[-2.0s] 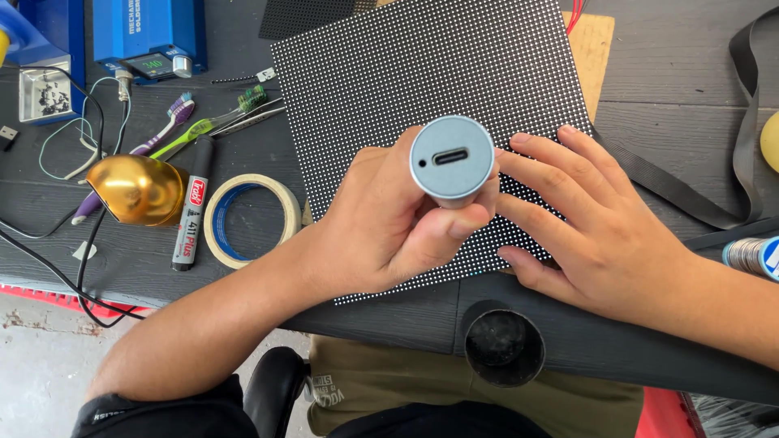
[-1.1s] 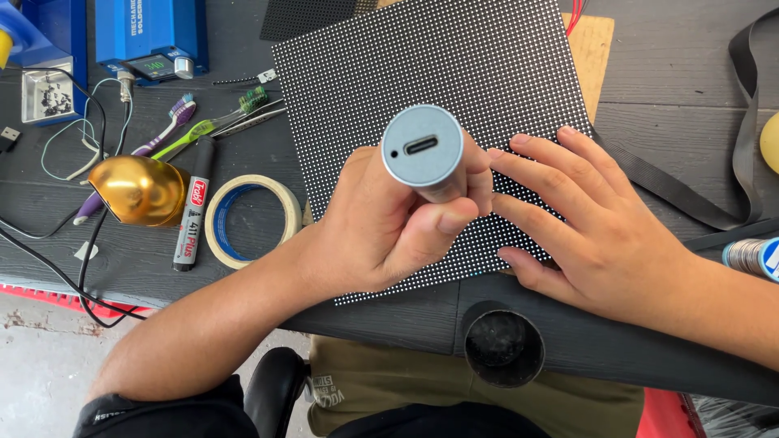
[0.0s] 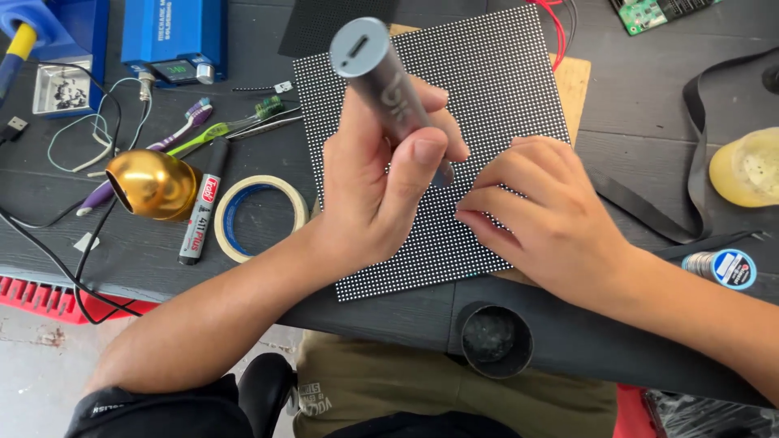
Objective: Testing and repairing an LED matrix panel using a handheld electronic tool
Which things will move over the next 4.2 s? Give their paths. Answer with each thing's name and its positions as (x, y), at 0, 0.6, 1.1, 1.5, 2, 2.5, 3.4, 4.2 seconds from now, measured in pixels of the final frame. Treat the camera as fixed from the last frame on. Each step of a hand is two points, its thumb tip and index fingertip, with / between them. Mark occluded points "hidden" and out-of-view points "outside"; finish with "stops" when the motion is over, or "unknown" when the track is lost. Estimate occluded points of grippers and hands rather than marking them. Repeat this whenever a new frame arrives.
gray cylindrical electric screwdriver: (399, 107) (426, 97) (428, 97) (479, 126) (481, 126) (473, 122) (454, 121) (390, 108)
left hand: (427, 136)/(432, 104) (447, 133)/(454, 102) (452, 133)/(454, 99) (479, 159)/(483, 137) (474, 162)/(483, 155) (474, 156)/(487, 143) (469, 155)/(480, 118) (405, 139)/(438, 105)
right hand: (458, 209)/(469, 209) (492, 297)/(519, 287) (486, 221)/(491, 198) (482, 220)/(483, 177) (478, 223)/(475, 172) (482, 235)/(474, 171) (479, 233)/(470, 168) (480, 211)/(486, 207)

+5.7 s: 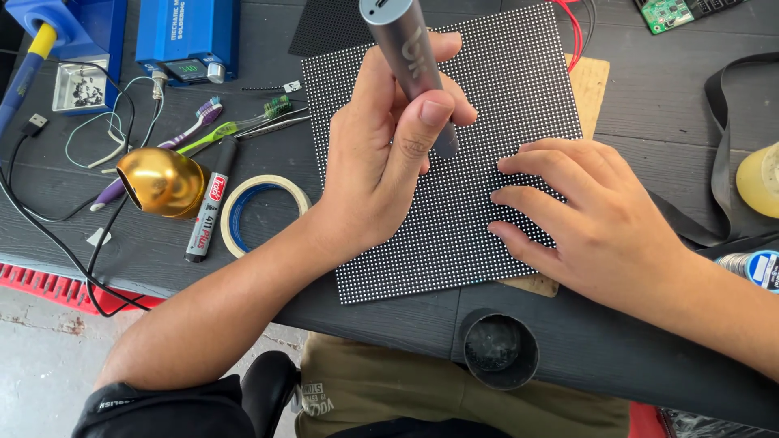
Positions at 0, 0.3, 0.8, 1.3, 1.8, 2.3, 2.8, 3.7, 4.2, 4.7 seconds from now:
gray cylindrical electric screwdriver: (416, 73) (417, 73) (463, 82) (463, 92) (444, 89) (437, 75) (436, 85) (361, 30) (408, 65) (471, 38)
left hand: (435, 96)/(449, 45) (435, 95)/(449, 46) (464, 115)/(486, 90) (469, 115)/(479, 122) (459, 102)/(464, 118) (448, 99)/(465, 133) (440, 111)/(459, 121) (374, 46)/(393, 32) (420, 89)/(434, 73) (493, 59)/(495, 57)
right hand: (491, 221)/(501, 203) (490, 224)/(503, 204) (492, 222)/(505, 202) (496, 260)/(484, 216) (487, 226)/(467, 191) (497, 194)/(481, 157) (471, 161)/(469, 143) (446, 174)/(458, 171) (503, 353)/(529, 356) (540, 306)/(581, 298)

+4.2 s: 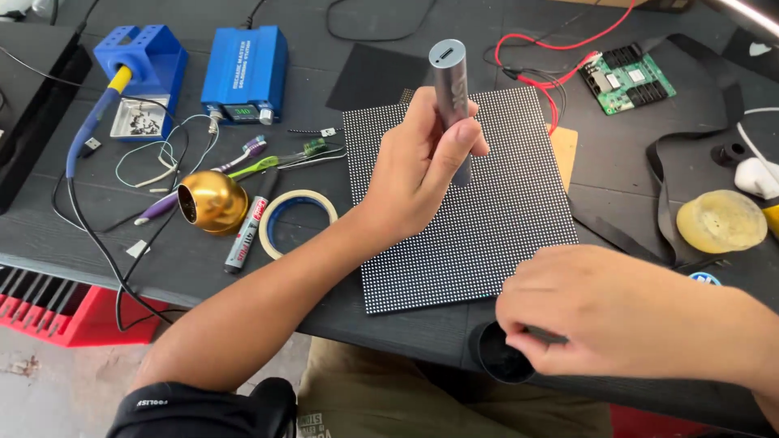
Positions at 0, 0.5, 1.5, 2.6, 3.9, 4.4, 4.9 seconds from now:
gray cylindrical electric screwdriver: (455, 112) (499, 97) (492, 98) (496, 106) (521, 137) stops
left hand: (467, 126)/(468, 120) (516, 110)/(511, 111) (506, 109)/(507, 98) (509, 120)/(515, 125) (544, 153)/(536, 134) stops
right hand: (514, 338)/(535, 339) (540, 304)/(571, 297) (519, 289)/(514, 247) (518, 302)/(513, 257) unknown

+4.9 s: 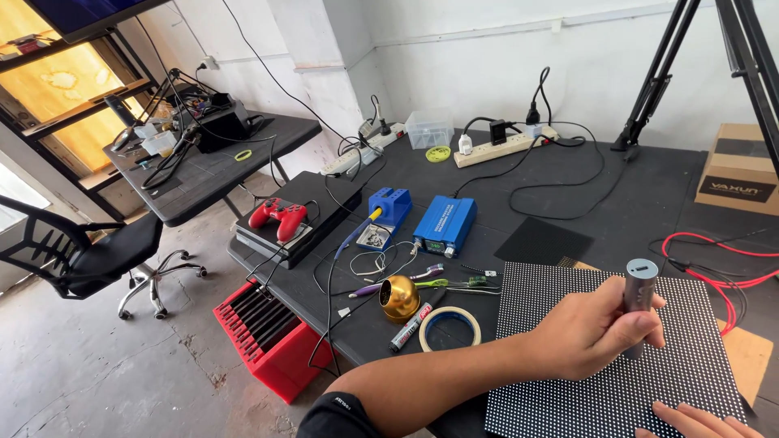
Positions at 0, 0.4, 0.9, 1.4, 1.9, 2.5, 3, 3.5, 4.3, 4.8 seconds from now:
gray cylindrical electric screwdriver: (637, 304) (633, 304) (625, 294) (622, 291) (625, 291) (645, 299) (638, 294) (638, 296) (631, 295) (616, 290)
left hand: (651, 318)/(653, 310) (644, 317)/(652, 310) (635, 308)/(644, 302) (630, 306)/(641, 296) (632, 307)/(641, 300) (645, 314)/(656, 317) (639, 308)/(649, 321) (640, 310)/(648, 325) (635, 312)/(646, 307) (621, 297)/(638, 296)
right hand: (645, 427)/(662, 402) (673, 427)/(635, 419) outside/(633, 421) outside/(634, 421) outside/(633, 420) outside/(635, 419) outside/(633, 419) outside/(633, 418) outside/(634, 418) outside/(656, 408)

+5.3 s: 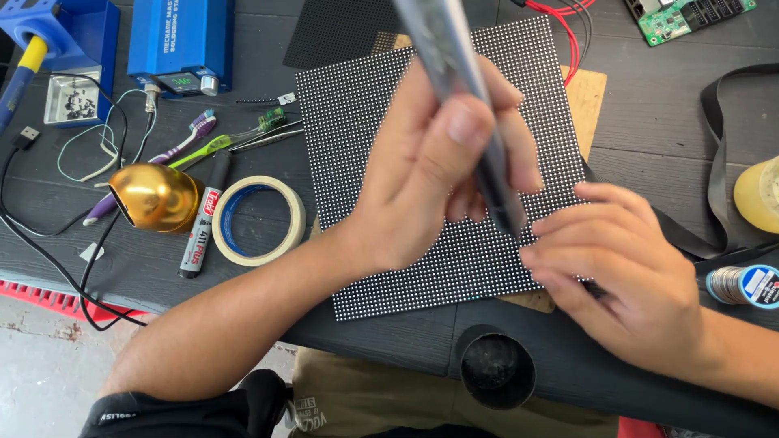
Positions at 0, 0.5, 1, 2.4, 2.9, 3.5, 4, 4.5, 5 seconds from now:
gray cylindrical electric screwdriver: (465, 103) (467, 91) (482, 111) (528, 159) (524, 137) (520, 133) (516, 137) (481, 126) (475, 113)
left hand: (469, 111)/(505, 102) (494, 127)/(493, 87) (513, 143)/(511, 112) (542, 189)/(524, 149) (537, 172)/(525, 145) (532, 169)/(529, 141) (530, 173)/(523, 144) (514, 162)/(519, 141) (507, 148)/(509, 130)
right hand: (538, 277)/(530, 273) (512, 390)/(491, 358) (556, 316)/(526, 299) (515, 285)/(512, 268) (514, 286)/(510, 268) (517, 286)/(512, 268) (516, 286)/(512, 268) (518, 288)/(515, 261) (547, 261)/(537, 254)

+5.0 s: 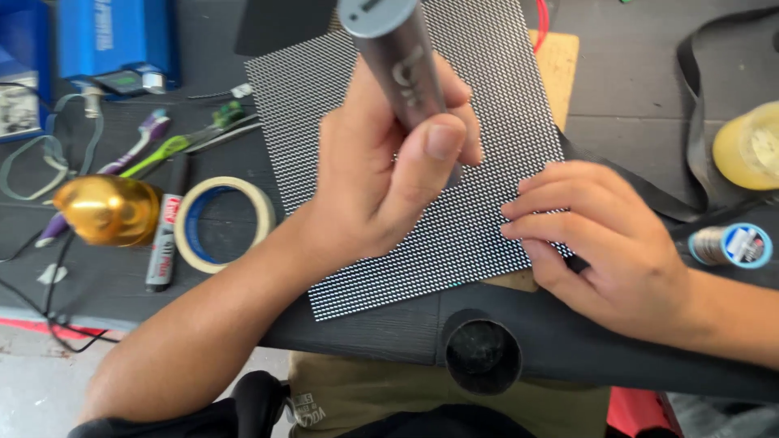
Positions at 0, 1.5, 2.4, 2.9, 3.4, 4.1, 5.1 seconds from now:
gray cylindrical electric screwdriver: (411, 85) (438, 112) (419, 124) (451, 112) (469, 124) (509, 142) (499, 148)
left hand: (445, 124)/(456, 101) (459, 142)/(453, 99) (438, 152)/(419, 136) (468, 158)/(470, 116) (486, 169)/(476, 134) (499, 193)/(481, 157) (498, 190)/(496, 150)
right hand: (520, 239)/(508, 233) (543, 314)/(532, 298) (484, 368)/(487, 349) (518, 351)/(500, 320) (523, 319)/(510, 294) (496, 258)/(501, 217) (493, 252)/(508, 212)

